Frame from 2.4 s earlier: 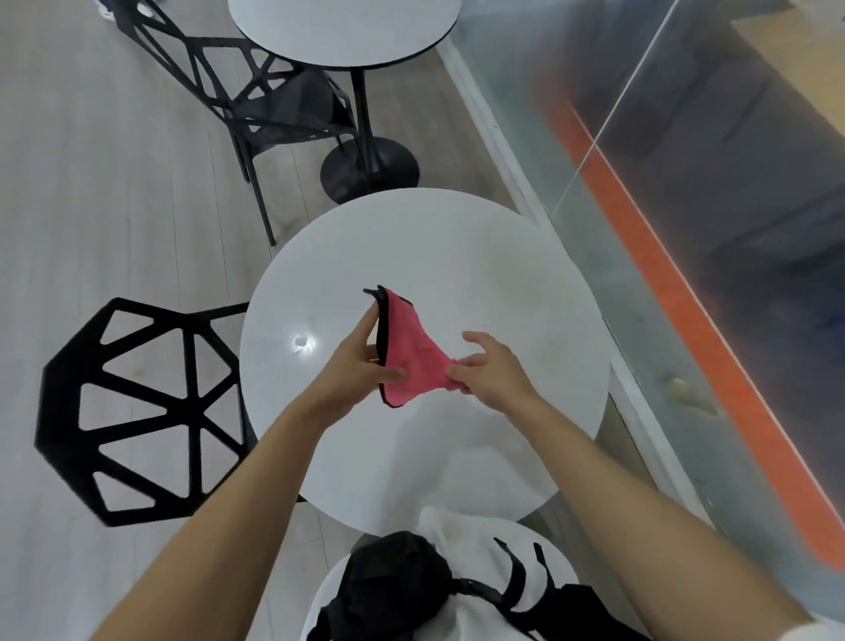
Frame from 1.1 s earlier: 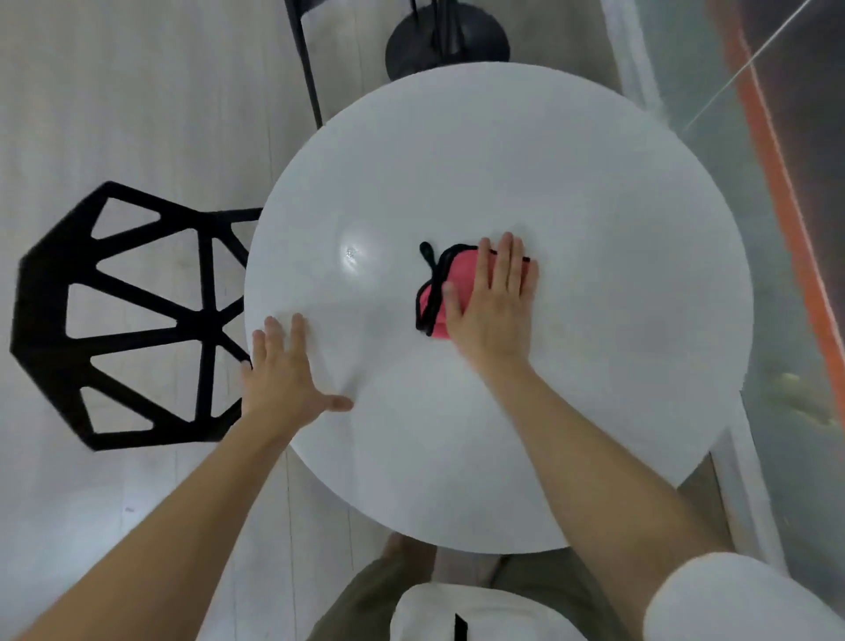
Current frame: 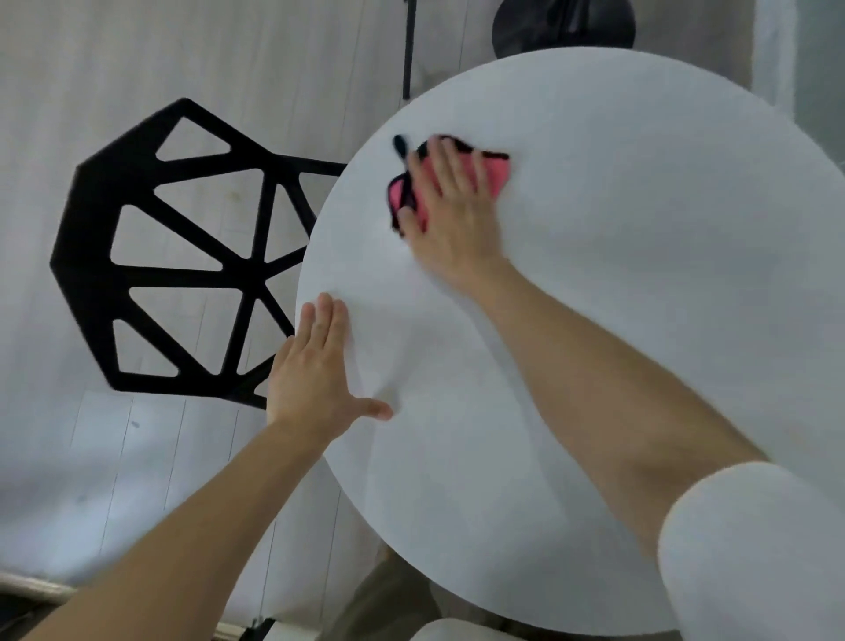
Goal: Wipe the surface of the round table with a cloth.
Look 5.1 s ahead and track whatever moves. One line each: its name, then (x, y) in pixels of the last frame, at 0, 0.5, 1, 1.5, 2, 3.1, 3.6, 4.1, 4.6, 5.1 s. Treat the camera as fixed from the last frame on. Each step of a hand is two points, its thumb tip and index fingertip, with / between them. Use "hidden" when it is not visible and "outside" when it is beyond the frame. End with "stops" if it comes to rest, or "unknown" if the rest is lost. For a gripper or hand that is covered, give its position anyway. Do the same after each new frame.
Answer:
pink cloth with black trim: (444, 182) (701, 285) (829, 445) (732, 463) (752, 277) (820, 246) (708, 507) (687, 464) (789, 499) (770, 460)
left hand: (402, 406)/(330, 290) (407, 413)/(338, 295) (465, 417)/(479, 301) (606, 410)/(672, 269) (612, 397)/(693, 279) (598, 394)/(678, 277) (619, 402)/(689, 286) (538, 477)/(609, 386) stops
right hand: (407, 208)/(419, 151) (643, 262)/(705, 237) (760, 421)/(814, 394) (671, 458)/(734, 418) (702, 291)/(745, 239) (767, 269)/(799, 210) (650, 497)/(710, 463) (634, 448)/(707, 427) (731, 462)/(811, 462) (709, 426)/(785, 408)

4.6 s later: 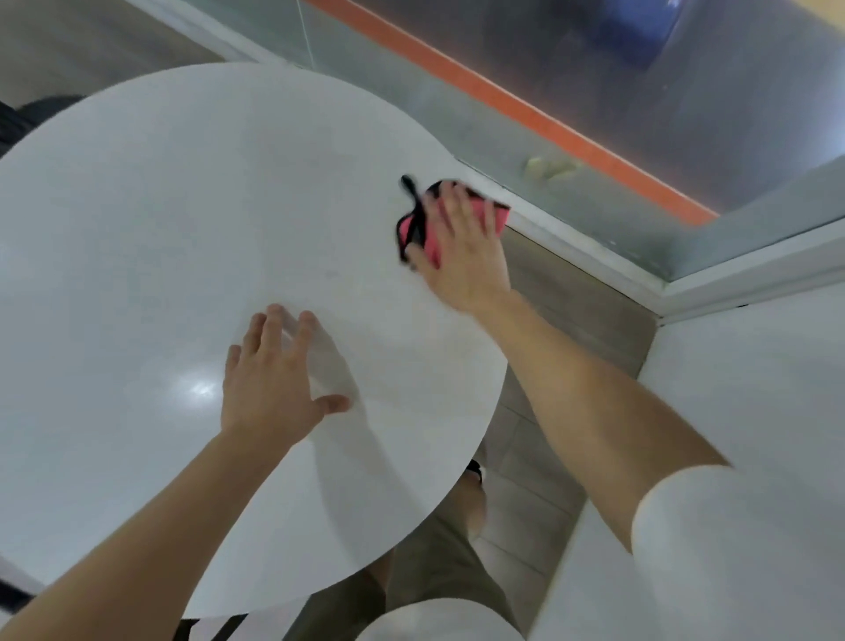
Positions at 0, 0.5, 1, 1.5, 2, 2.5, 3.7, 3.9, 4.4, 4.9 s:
pink cloth with black trim: (449, 222) (416, 221) (349, 141) (276, 173) (231, 257) (227, 354) (180, 501) (278, 410) (380, 371) (363, 387)
left hand: (358, 397)/(305, 303) (357, 398)/(302, 309) (338, 422)/(219, 402) (354, 463)/(210, 434) (353, 466)/(211, 436) (209, 527)/(176, 521) outside/(20, 632) (33, 639)/(27, 608) (179, 496)/(165, 463) (299, 500)/(221, 392)
right hand: (410, 246)/(431, 195) (379, 247)/(384, 192) (313, 182)/(305, 141) (280, 220)/(236, 185) (258, 299)/(201, 287) (259, 383)/(196, 389) (166, 553)/(137, 499) (239, 452)/(248, 388) (353, 406)/(348, 348) (354, 430)/(320, 388)

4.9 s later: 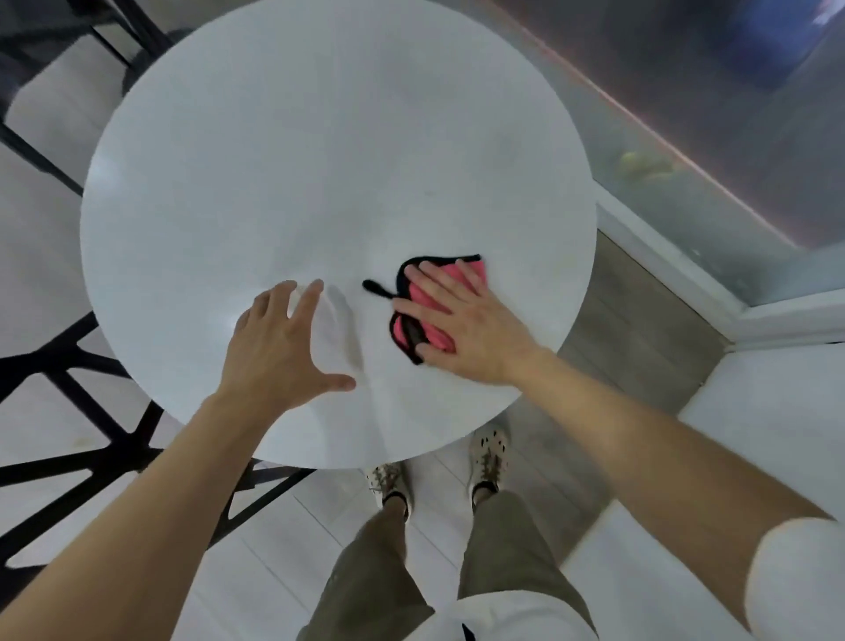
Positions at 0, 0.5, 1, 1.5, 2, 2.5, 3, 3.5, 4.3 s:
pink cloth with black trim: (434, 304) (460, 281) (488, 336) (445, 388) (397, 391) (368, 401) (419, 433) (414, 435) (311, 438)
left hand: (362, 384)/(315, 275) (387, 391)/(347, 276) (390, 394)/(354, 279) (389, 395)/(348, 282) (328, 397)/(330, 330) (224, 446)/(304, 347) (229, 439)/(307, 348) stops
right hand: (418, 342)/(396, 296) (449, 314)/(428, 272) (470, 369)/(453, 323) (410, 406)/(423, 359) (352, 397)/(385, 354) (324, 394)/(365, 361) (397, 422)/(456, 427) (387, 406)/(445, 450) (300, 436)/(355, 462)

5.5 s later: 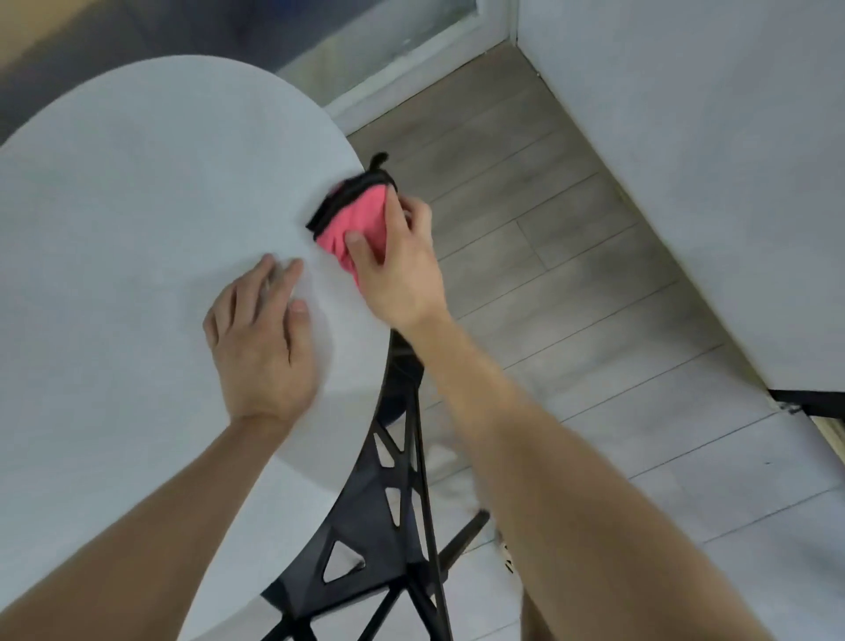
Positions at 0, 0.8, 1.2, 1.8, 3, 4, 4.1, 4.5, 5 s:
pink cloth with black trim: (354, 222) (367, 295) (339, 188) (341, 190) (311, 120) (228, 78) (199, 83) (188, 67) (119, 67)
left hand: (290, 301)/(292, 263) (293, 304)/(289, 264) (297, 306)/(289, 268) (298, 306)/(289, 268) (219, 134)/(194, 116) (186, 130)/(174, 121) (150, 128)/(137, 121) (62, 130)/(49, 145) (71, 146)/(49, 166)
right hand: (357, 230)/(403, 174) (360, 334)/(380, 267) (351, 198)/(358, 139) (342, 208)/(363, 147) (312, 129)/(301, 86) (237, 84)/(214, 56) (205, 88)/(181, 60) (201, 74)/(166, 53) (134, 67)/(98, 66)

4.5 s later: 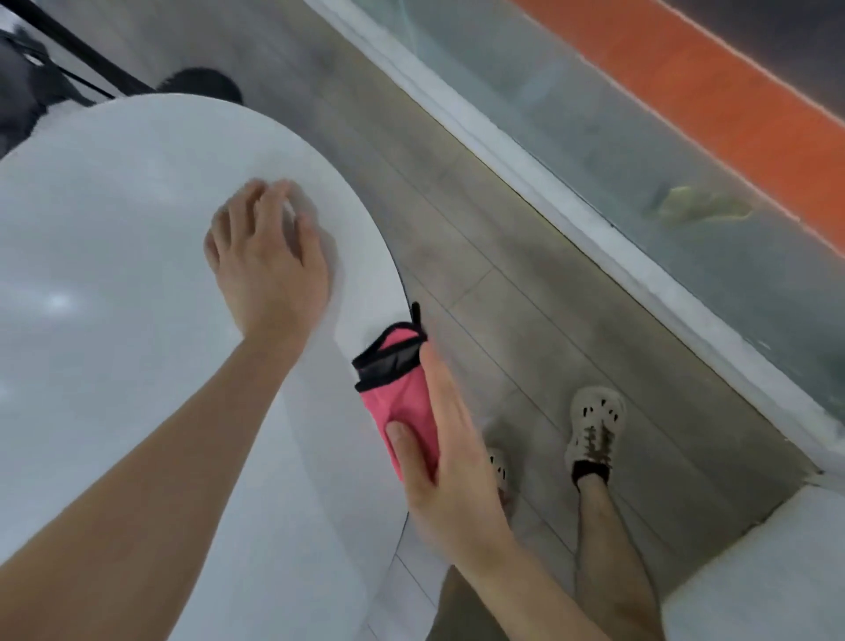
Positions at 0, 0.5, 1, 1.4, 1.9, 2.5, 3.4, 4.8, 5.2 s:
pink cloth with black trim: (397, 391) (382, 275) (306, 176) (214, 125) (178, 120) (104, 126) (100, 124) outside outside
left hand: (297, 211)/(285, 186) (288, 223)/(262, 198) (284, 225)/(244, 202) (285, 229)/(246, 210) (282, 231)/(248, 213) (78, 167)/(48, 181) (85, 176)/(54, 189) outside outside
right hand: (392, 413)/(422, 336) (388, 299)/(388, 227) (319, 192)/(300, 129) (227, 127)/(198, 80) (189, 124)/(152, 80) (111, 125)/(71, 101) (113, 127)/(63, 112) outside outside

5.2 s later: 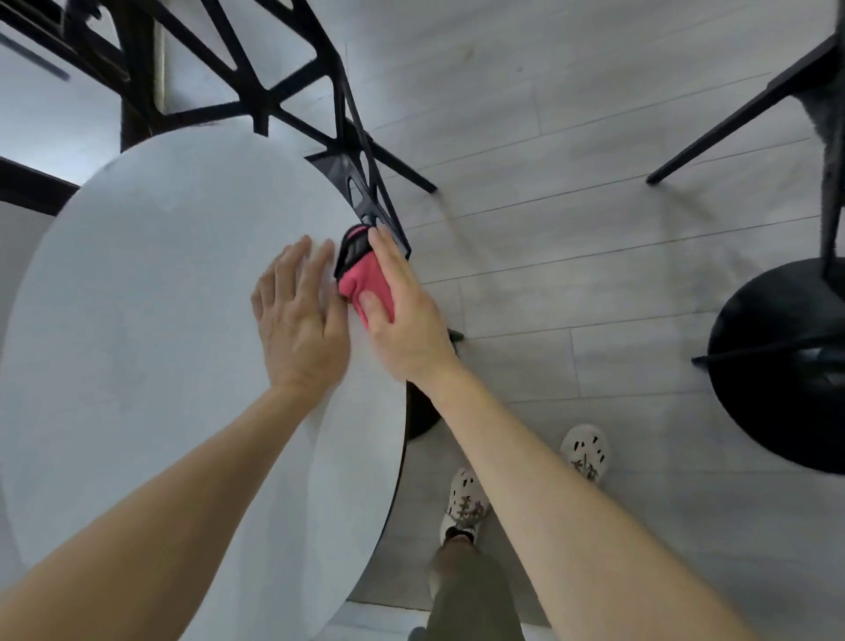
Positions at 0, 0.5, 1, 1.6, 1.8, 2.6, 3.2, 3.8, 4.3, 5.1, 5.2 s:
pink cloth with black trim: (364, 276) (343, 234) (298, 184) (234, 149) (226, 146) (228, 144) (126, 170) (130, 184) (242, 202) (252, 598) (207, 615)
left hand: (331, 281)/(323, 245) (335, 288)/(314, 247) (262, 240)/(258, 227) (213, 180)/(194, 175) (218, 186)/(193, 177) (222, 187)/(192, 186) (232, 188)/(193, 182) (237, 225)/(229, 240) (368, 256)/(355, 281) (360, 574)/(342, 604) (319, 579)/(296, 607)
right hand: (363, 288)/(371, 222) (345, 248)/(342, 187) (304, 198)/(290, 142) (239, 151)/(211, 114) (232, 152)/(204, 119) (244, 150)/(205, 125) (151, 183)/(122, 205) (151, 194)/(116, 226) (275, 202)/(249, 252) (285, 618)/outside outside

